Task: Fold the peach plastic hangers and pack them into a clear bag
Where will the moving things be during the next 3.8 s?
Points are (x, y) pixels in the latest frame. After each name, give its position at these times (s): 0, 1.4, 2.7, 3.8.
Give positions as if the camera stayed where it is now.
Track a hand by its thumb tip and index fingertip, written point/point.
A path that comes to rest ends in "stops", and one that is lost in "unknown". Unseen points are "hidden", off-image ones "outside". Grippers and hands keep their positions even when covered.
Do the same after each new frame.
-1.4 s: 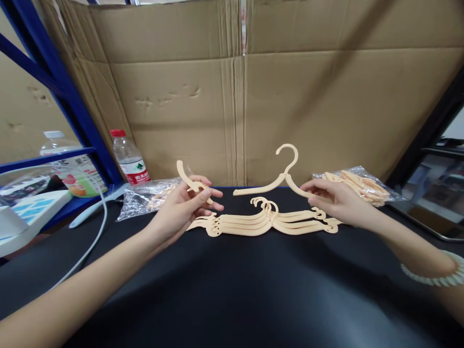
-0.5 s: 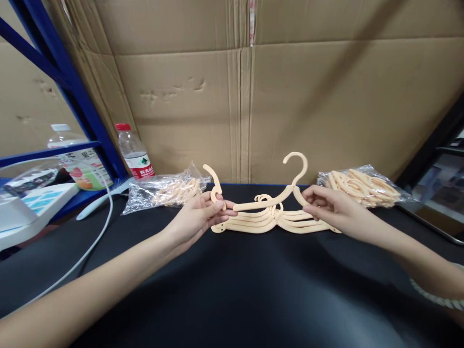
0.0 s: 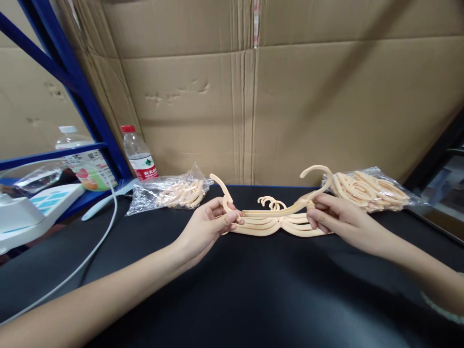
peach folding plastic hanger: (308, 200) (309, 216) (306, 206) (279, 221)
left hand: (242, 213)/(233, 212) (246, 226)/(240, 230) (259, 260)/(256, 261) (269, 283)/(274, 246)
right hand: (305, 209)/(316, 224) (310, 219)/(310, 234) (308, 205)/(305, 205) (281, 227)/(281, 205)

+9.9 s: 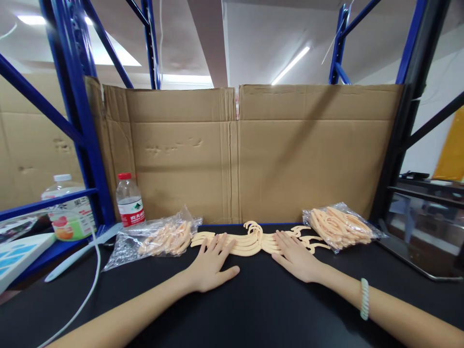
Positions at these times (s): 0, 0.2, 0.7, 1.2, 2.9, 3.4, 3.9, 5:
peach folding plastic hanger: (261, 247) (261, 248) (262, 248) (262, 248) (262, 248) (262, 248) (264, 248) (269, 222)
left hand: (240, 270)/(235, 242) (236, 267)/(234, 241) (225, 284)/(239, 266) (220, 269)/(228, 254) unknown
right hand: (272, 255)/(272, 237) (272, 253)/(272, 235) (284, 250)/(277, 249) (299, 248)/(291, 250) (297, 247)/(291, 247) (298, 247)/(291, 246) (300, 252)/(293, 250) (300, 240)/(301, 241)

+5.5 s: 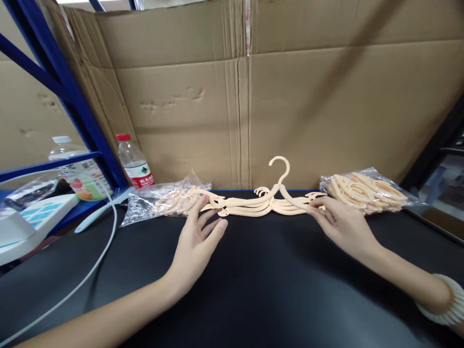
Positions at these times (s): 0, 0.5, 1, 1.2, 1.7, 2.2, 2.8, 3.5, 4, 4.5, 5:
peach folding plastic hanger: (279, 187) (267, 200) (272, 210) (274, 214) (267, 201) (266, 215) (269, 264) (265, 273) (262, 270) (260, 257) (259, 252)
left hand: (224, 220)/(209, 196) (237, 231)/(237, 215) (237, 228)/(235, 217) (236, 228)/(234, 218) (231, 221)/(226, 215) (228, 217)/(221, 207) (252, 238)/(249, 236) (257, 245)/(255, 240) (247, 245)/(247, 235) (257, 288)/(263, 252) (239, 239)/(242, 225)
right hand: (311, 209)/(311, 209) (310, 212)/(306, 210) (318, 205)/(308, 204) (317, 205)/(305, 203) (313, 211)/(303, 209) (310, 210)/(309, 195) (287, 251)/(278, 244) (279, 276)/(275, 270) (279, 270)/(263, 245) (285, 277)/(264, 261) (301, 235)/(289, 229)

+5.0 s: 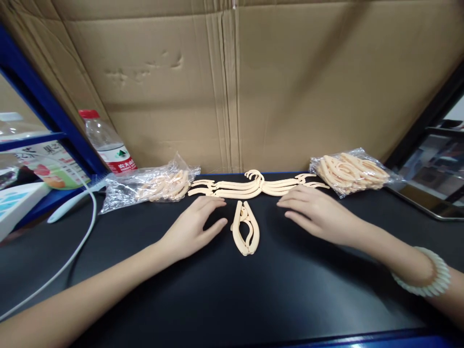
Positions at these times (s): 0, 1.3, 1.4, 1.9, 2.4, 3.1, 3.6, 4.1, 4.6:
peach folding plastic hanger: (262, 191) (260, 189) (260, 186) (258, 172) (257, 173) (259, 178) (260, 193) (257, 231) (260, 232)
left hand: (226, 221)/(229, 207) (212, 201)/(218, 200) (211, 199)/(219, 197) (217, 204)/(219, 192) (213, 203)/(212, 191) (216, 206)/(215, 195) (208, 191)/(208, 182) (233, 214)/(231, 205) (235, 216)/(232, 212)
right hand: (288, 213)/(277, 209) (297, 192)/(295, 196) (300, 190)/(296, 192) (300, 187)/(296, 186) (305, 184)/(297, 184) (304, 183)/(302, 178) (309, 177)/(308, 172) (276, 233)/(259, 225) (277, 234)/(254, 220)

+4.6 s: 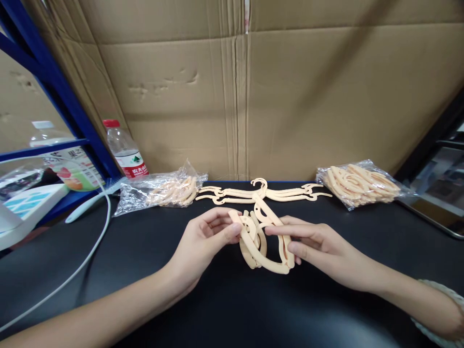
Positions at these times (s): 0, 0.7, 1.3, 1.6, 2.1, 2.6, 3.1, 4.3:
peach folding plastic hanger: (251, 244) (251, 244) (251, 244) (251, 244) (255, 239) (254, 234) (253, 230) (253, 230)
peach folding plastic hanger: (270, 242) (270, 249) (271, 269) (276, 278) (286, 237) (282, 239) (280, 232) (281, 232)
left hand: (245, 225)/(242, 220) (252, 234)/(249, 226) (250, 231)/(252, 230) (260, 240)/(258, 231) (257, 275)/(266, 244) unknown
right hand: (287, 244)/(264, 229) (283, 259)/(260, 242) (283, 283)/(258, 263) (284, 282)/(256, 252) (284, 233)/(274, 220) (288, 272)/(269, 243) (283, 252)/(269, 218) (304, 199)/(306, 204)

